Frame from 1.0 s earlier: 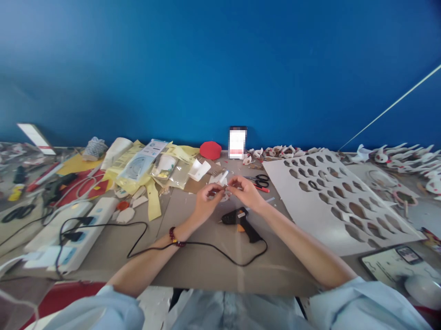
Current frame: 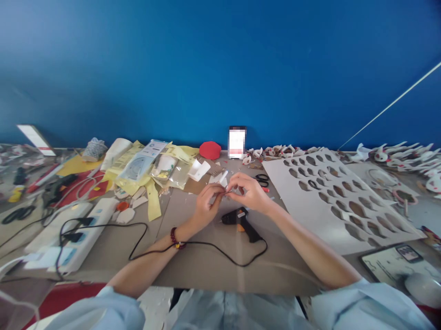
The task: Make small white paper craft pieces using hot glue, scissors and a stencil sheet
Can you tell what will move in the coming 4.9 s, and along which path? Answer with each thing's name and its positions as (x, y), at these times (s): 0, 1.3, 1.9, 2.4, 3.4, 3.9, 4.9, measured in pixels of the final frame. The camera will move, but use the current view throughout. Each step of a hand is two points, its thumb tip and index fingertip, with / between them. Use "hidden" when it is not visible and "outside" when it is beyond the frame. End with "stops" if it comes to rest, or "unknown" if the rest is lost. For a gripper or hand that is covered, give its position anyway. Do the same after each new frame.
right hand: (228, 194)/(228, 192) (233, 191)/(229, 192) (232, 191)/(230, 193) (231, 190)/(229, 193) (230, 194)/(231, 194) (230, 196)/(229, 192) (238, 189)/(240, 184)

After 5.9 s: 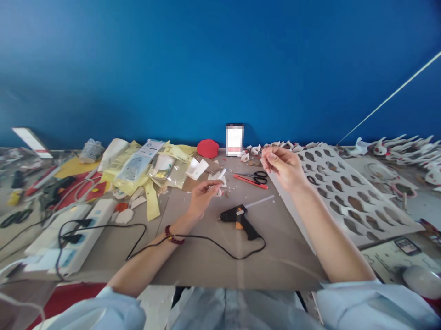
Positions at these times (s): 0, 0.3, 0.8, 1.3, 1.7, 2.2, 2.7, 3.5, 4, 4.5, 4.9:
left hand: (221, 185)/(221, 184) (221, 188)/(220, 185) (218, 188)/(220, 187) (222, 196)/(226, 194) (222, 195)/(225, 194) (221, 191)/(223, 190) (220, 193)/(219, 191) (221, 189)/(222, 188) (218, 187)/(221, 187) (212, 183)/(213, 186) (208, 182)/(206, 187)
right hand: (267, 153)/(266, 157) (251, 165)/(256, 164) (245, 173)/(248, 172) (245, 169)/(246, 172) (245, 166)/(247, 170) (245, 173)/(245, 169) (241, 178)/(239, 174) (230, 190)/(223, 188) (230, 190)/(221, 185) (233, 184)/(226, 181) (237, 185)/(234, 179)

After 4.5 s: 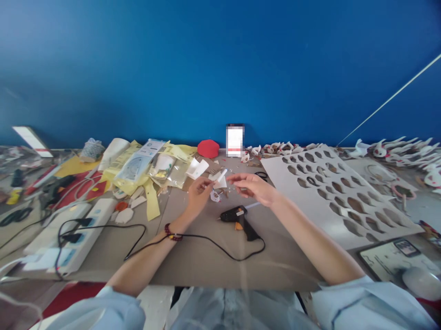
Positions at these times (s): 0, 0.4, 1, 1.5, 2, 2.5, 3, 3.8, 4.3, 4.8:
left hand: (212, 184)/(213, 186) (208, 182)/(206, 187) (220, 188)/(222, 186) (221, 190)/(223, 189) (218, 188)/(219, 190) (213, 187)/(213, 190) (206, 183)/(207, 191) (219, 199)/(220, 188) (219, 197)/(220, 189) (217, 194)/(221, 184)
right hand: (233, 185)/(226, 181) (237, 185)/(235, 179) (230, 189)/(225, 187) (228, 190)/(223, 188) (225, 191)/(219, 187) (224, 195)/(216, 187) (232, 189)/(228, 184) (232, 185)/(230, 184) (229, 189)/(227, 188) (230, 190)/(227, 187)

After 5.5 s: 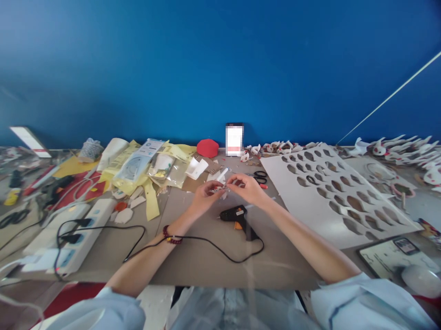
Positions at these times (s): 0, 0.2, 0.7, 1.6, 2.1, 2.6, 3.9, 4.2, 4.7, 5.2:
small white paper craft piece: (224, 192) (224, 193) (223, 192) (218, 194) (223, 194) (223, 193) (214, 188) (214, 191) (217, 192) (220, 193)
black hot glue gun: (238, 215) (238, 215) (238, 215) (238, 215) (238, 215) (238, 215) (241, 211) (257, 191) (250, 188) (250, 190)
left hand: (225, 190)/(223, 188) (225, 190)/(224, 191) (222, 190)/(223, 189) (212, 179)/(213, 187) (224, 191)/(223, 190) (223, 192)/(223, 192) (216, 182)/(215, 182) (217, 183)/(217, 184) (219, 186)/(219, 186) (223, 188)/(221, 189)
right hand: (228, 185)/(228, 186) (228, 186)/(228, 187) (228, 186)/(229, 189) (227, 188)/(227, 190) (227, 187)/(227, 189) (227, 188)/(227, 192) (243, 223)/(256, 228) (259, 203)/(260, 208) (245, 202)/(247, 204) (242, 199)/(239, 197)

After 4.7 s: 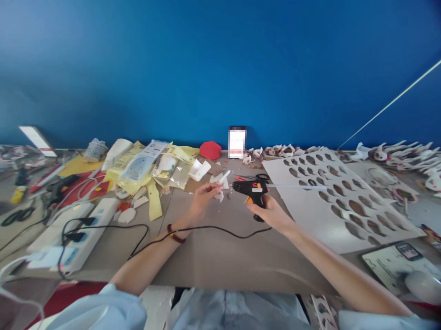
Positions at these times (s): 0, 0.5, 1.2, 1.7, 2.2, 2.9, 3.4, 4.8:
left hand: (222, 187)/(221, 188) (226, 190)/(224, 191) (229, 192)/(226, 192) (229, 192)/(227, 192) (229, 193)/(227, 192) (229, 193)/(227, 192) (230, 193)/(228, 193) (227, 190)/(225, 191)
right hand: (248, 204)/(250, 206) (245, 201)/(241, 199) (245, 201)/(244, 209) (245, 202)/(247, 212) (245, 202)/(249, 217) (245, 203)/(248, 217) (245, 203)/(249, 217) (247, 211)/(244, 197)

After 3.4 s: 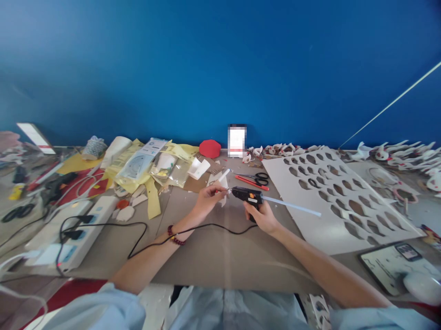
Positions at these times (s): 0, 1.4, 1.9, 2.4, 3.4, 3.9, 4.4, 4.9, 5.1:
black hot glue gun: (249, 196) (250, 191) (247, 193) (226, 231) (232, 244) (234, 234) (250, 196) stops
right hand: (244, 202)/(248, 216) (246, 210)/(243, 196) (255, 205)/(241, 188) (231, 264)/(221, 219) (234, 263)/(226, 237) (237, 254)/(227, 230) (250, 205)/(237, 204) (247, 199)/(237, 202) (247, 199)/(238, 202)

